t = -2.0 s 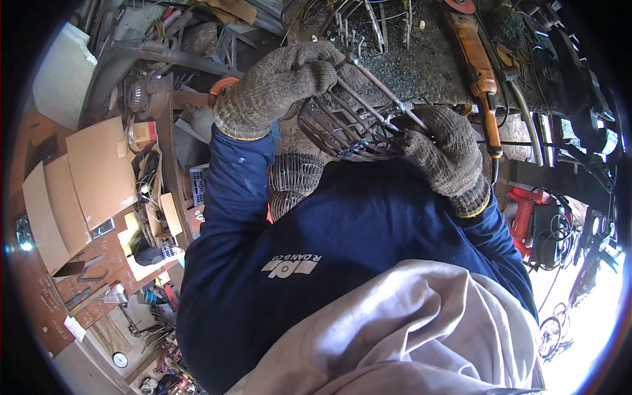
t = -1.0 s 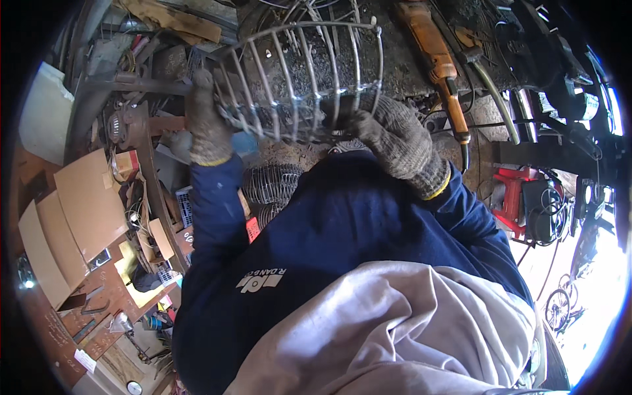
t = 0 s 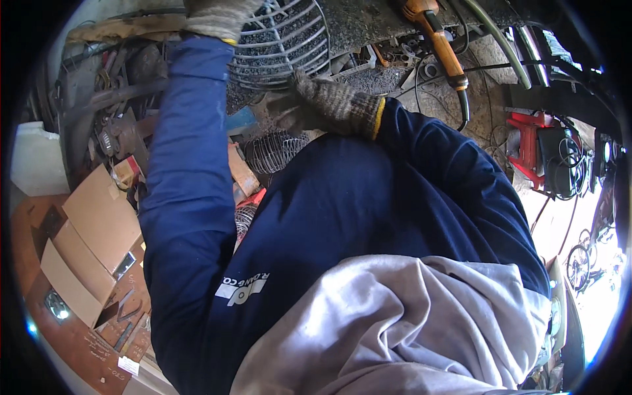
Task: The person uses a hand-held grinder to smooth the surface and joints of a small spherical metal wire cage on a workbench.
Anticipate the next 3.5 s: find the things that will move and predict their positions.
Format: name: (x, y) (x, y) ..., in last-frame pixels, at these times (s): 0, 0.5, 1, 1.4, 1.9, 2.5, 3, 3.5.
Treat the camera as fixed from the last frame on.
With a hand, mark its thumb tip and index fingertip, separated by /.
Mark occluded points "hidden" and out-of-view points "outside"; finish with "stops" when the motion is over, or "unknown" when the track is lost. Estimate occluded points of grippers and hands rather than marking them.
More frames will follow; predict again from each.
metal wire cage: (276, 41) (259, 42) (259, 42) (259, 42) (259, 42) (259, 42) (266, 35) (270, 61)
orange angle grinder: (433, 30) (433, 30) (401, 4) outside (444, 1) (453, 35) (455, 78) (437, 150)
left hand: outside (260, 46)/(219, 33) (394, 91)/(376, 62) (467, 23)/(436, 8) (487, 55)/(437, 5) (465, 105)/(422, 62) (216, 60)/(213, 51) (201, 17)/(212, 3)
right hand: (297, 98)/(288, 95) (441, 45)/(456, 26) (421, 48)/(415, 45) (434, 97)/(445, 61) (440, 99)/(441, 70) (460, 64)/(443, 16) (467, 75)/(464, 36) (459, 131)/(470, 82)

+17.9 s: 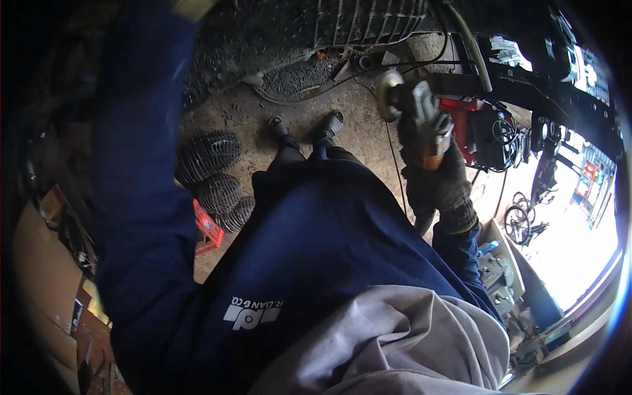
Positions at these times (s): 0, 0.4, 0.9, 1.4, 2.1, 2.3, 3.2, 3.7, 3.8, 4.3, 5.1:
metal wire cage: (365, 22) (365, 22) (365, 22) (365, 22) outside (383, 1) (171, 83) hidden hidden hidden (64, 114)
orange angle grinder: (425, 128) (475, 118) (462, 82) (392, 48) (493, 72) (488, 59) (410, 3) (413, 4) (414, 4) outside (428, 29)
left hand: outside (329, 148)/(321, 130) (392, 151)/(379, 106) (347, 144)/(340, 95) outside outside (46, 217)/(34, 163) unknown
right hand: (412, 162)/(418, 128) (470, 110)/(476, 83) (473, 82)/(468, 61) (397, 56)/(397, 22) (489, 64)/(484, 49) (487, 51)/(476, 37) outside outside outside outside (524, 95)/outside

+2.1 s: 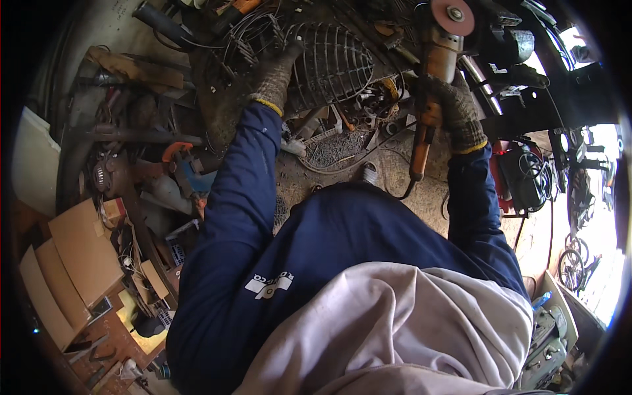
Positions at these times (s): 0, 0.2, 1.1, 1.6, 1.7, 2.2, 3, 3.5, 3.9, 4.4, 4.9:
metal wire cage: (328, 64) (333, 67) (198, 128) hidden hidden hidden (162, 125) (219, 171) (238, 205) (312, 183) (321, 193)
orange angle grinder: (434, 84) (426, 75) (354, 60) (353, 60) (352, 60) (365, 56) (370, 75) stops
metal-handled hammer: (420, 68) (420, 68) (420, 68) (420, 68) (420, 68) (420, 68) (420, 68) (420, 68) (420, 68) (412, 57) (483, 136)
left hand: (305, 43)/(295, 52) (309, 51)/(295, 52) (136, 164)/(140, 140) unknown
right hand: (428, 79)/(429, 69) (422, 68)/(418, 62) (344, 52)/(344, 50) (336, 52)/(342, 49) (332, 54)/(340, 50) (353, 52)/(364, 57) (310, 78)/(291, 66) (253, 185)/(251, 161) (261, 185)/(249, 159) (419, 69)/(428, 61) (458, 157)/(446, 130)

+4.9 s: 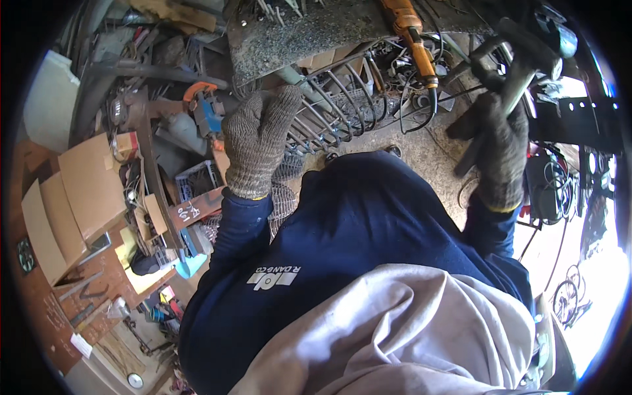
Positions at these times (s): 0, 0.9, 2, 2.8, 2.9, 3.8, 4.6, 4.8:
metal wire cage: (331, 107) (269, 125) (289, 118) (291, 142) (291, 143) (285, 122) (292, 136) (296, 139)
metal-handled hammer: (515, 81) (313, 154) (364, 135) (369, 131) (374, 132) (326, 128) (365, 124) (380, 135)
left hand: (293, 99)/(283, 92) (247, 131)/(245, 130) (261, 112)/(254, 118) (247, 140)/(249, 122) (252, 143)/(251, 124) (268, 107)/(257, 116) (245, 131)/(258, 120) (256, 134)/(258, 118)
right hand: (488, 97)/(476, 75) (309, 160)/(312, 129) (328, 161)/(333, 130) (352, 141)/(355, 112) (355, 142)/(357, 113) (332, 158)/(341, 129) (352, 138)/(361, 105) (360, 142)/(364, 115)

